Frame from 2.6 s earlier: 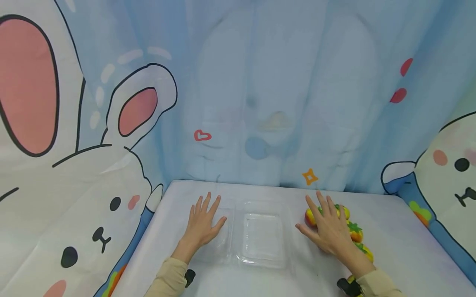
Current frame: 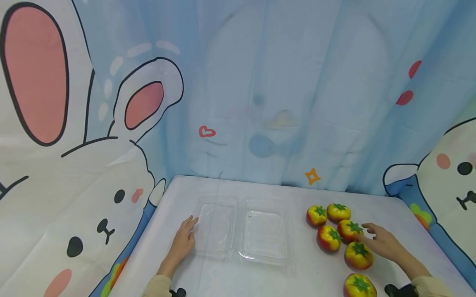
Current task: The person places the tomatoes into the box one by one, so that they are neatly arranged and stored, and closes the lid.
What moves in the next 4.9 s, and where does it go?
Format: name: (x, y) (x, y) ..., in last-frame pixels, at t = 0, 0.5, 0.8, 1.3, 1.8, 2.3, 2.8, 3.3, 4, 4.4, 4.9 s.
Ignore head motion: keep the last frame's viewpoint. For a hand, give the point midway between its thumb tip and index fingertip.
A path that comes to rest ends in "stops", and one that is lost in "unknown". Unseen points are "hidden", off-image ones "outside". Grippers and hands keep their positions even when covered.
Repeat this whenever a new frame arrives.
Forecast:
yellow-red tomato: (358, 256) (358, 256) (358, 256) (358, 256) (337, 232) (316, 207) (270, 199) (257, 205) (254, 211) stops
right hand: (367, 229) (370, 236) (371, 242) (370, 244) unknown

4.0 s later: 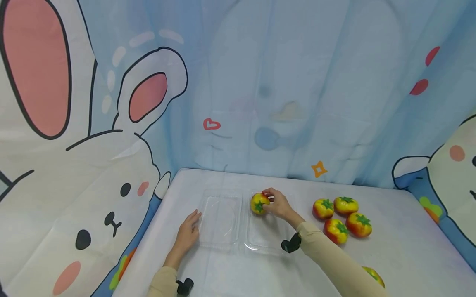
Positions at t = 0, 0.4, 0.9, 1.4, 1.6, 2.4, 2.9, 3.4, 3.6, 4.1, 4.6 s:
yellow-red tomato: (323, 210) (323, 210) (323, 210) (323, 209) (323, 209) (320, 210) (319, 211) (320, 194) (311, 193) (278, 202) (264, 215)
right hand: (275, 198) (281, 194) (312, 186) (334, 200) (334, 201) (333, 202) (331, 202) (331, 187) (323, 185) (292, 194) (278, 208)

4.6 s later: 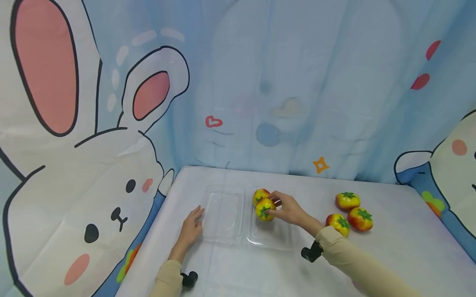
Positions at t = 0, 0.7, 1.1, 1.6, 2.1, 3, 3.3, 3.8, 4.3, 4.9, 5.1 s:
right hand: (279, 204) (275, 210) (274, 209) (276, 208) (276, 208) (277, 208) (277, 208) (277, 209) (282, 206) (321, 199) (331, 205)

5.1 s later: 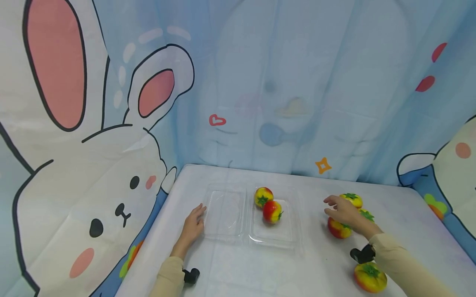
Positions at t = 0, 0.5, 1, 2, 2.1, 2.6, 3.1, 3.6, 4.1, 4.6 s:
yellow-red tomato: (339, 228) (345, 229) (342, 230) (335, 215) (331, 208) (288, 199) (266, 209) (262, 211) stops
right hand: (333, 205) (347, 214) (346, 221) (342, 208) (338, 202) (299, 194) (276, 202) (273, 207) (277, 202) (292, 208)

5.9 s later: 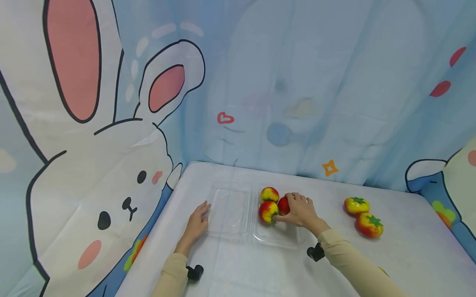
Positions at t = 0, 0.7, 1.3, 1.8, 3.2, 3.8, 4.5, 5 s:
yellow-red tomato: (286, 206) (286, 207) (285, 209) (286, 220) (277, 230) (271, 220) (272, 216) (273, 215)
right hand: (292, 205) (293, 207) (293, 208) (293, 213) (288, 224) (283, 212) stops

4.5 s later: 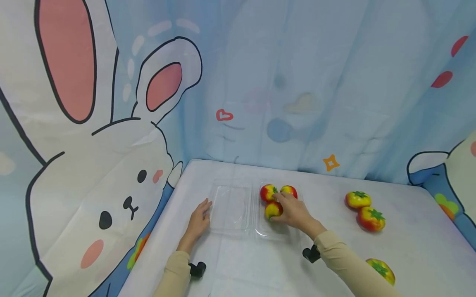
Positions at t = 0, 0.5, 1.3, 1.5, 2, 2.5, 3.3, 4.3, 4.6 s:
yellow-red tomato: (371, 219) (371, 219) (371, 219) (371, 219) (371, 219) (369, 220) (322, 198) (292, 206) (291, 209)
right hand: (284, 206) (285, 208) (284, 205) (301, 191) (378, 201) (381, 212) (330, 192) (301, 202) (303, 206)

